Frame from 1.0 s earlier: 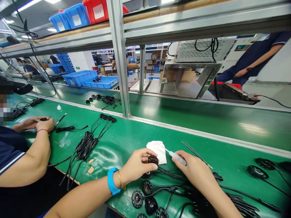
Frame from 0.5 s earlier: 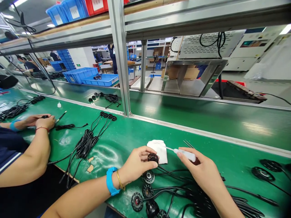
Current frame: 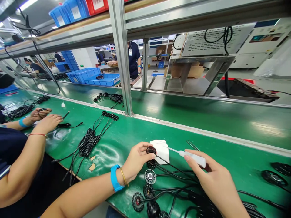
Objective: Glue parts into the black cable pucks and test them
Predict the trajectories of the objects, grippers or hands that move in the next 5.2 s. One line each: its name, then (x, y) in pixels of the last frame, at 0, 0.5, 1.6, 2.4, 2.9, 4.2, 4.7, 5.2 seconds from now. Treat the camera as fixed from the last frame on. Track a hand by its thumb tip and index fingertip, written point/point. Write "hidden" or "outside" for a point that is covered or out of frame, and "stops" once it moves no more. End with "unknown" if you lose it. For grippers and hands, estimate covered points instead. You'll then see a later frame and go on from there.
black puck with cable: (151, 151) (152, 151) (153, 155) (156, 159) (155, 161) stops
small white glue bottle: (195, 159) (194, 166) (179, 153) (176, 154) stops
long metal tweezers: (193, 146) (193, 146) (193, 146) (193, 146) (193, 146) (202, 140) (185, 183) (184, 184)
left hand: (158, 156)/(153, 147) (158, 155)/(153, 146) (160, 159)/(155, 152) (162, 162)/(160, 154) (159, 169)/(159, 157) (160, 168)/(161, 159) stops
right hand: (185, 156)/(186, 155) (185, 163)/(184, 161) (177, 153)/(176, 151) (167, 168)/(167, 168) (166, 170)/(167, 173) (203, 152)/(205, 156) (168, 171)/(165, 171) (167, 171)/(164, 170)

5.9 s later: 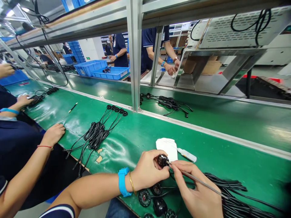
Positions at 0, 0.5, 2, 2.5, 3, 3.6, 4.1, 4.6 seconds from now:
black puck with cable: (163, 161) (164, 158) hidden (156, 148) (157, 146) (160, 149) (166, 157) (168, 164)
long metal tweezers: (196, 180) (204, 188) hidden (219, 161) stops
bundle of black cable pucks: (166, 103) (166, 103) (183, 106) (185, 96) outside outside stops
right hand: (176, 168)/(176, 170) (178, 172)/(178, 174) (184, 109)/(186, 104) (193, 97)/(198, 94) outside outside (180, 171)/(178, 173) unknown

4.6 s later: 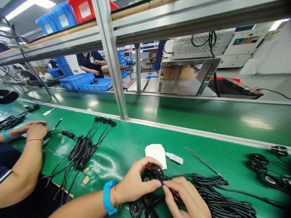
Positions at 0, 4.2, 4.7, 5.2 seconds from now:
bundle of black cable pucks: (83, 151) (83, 151) (83, 151) (92, 153)

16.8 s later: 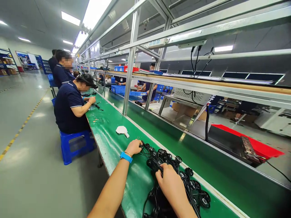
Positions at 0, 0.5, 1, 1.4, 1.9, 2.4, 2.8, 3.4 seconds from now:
black puck with coiled cable: hidden hidden hidden hidden (155, 149) outside outside outside
left hand: (143, 148)/(142, 145) (146, 149)/(144, 147) (146, 146)/(145, 145) (139, 153)/(139, 150) (155, 150)/(156, 145) outside outside outside

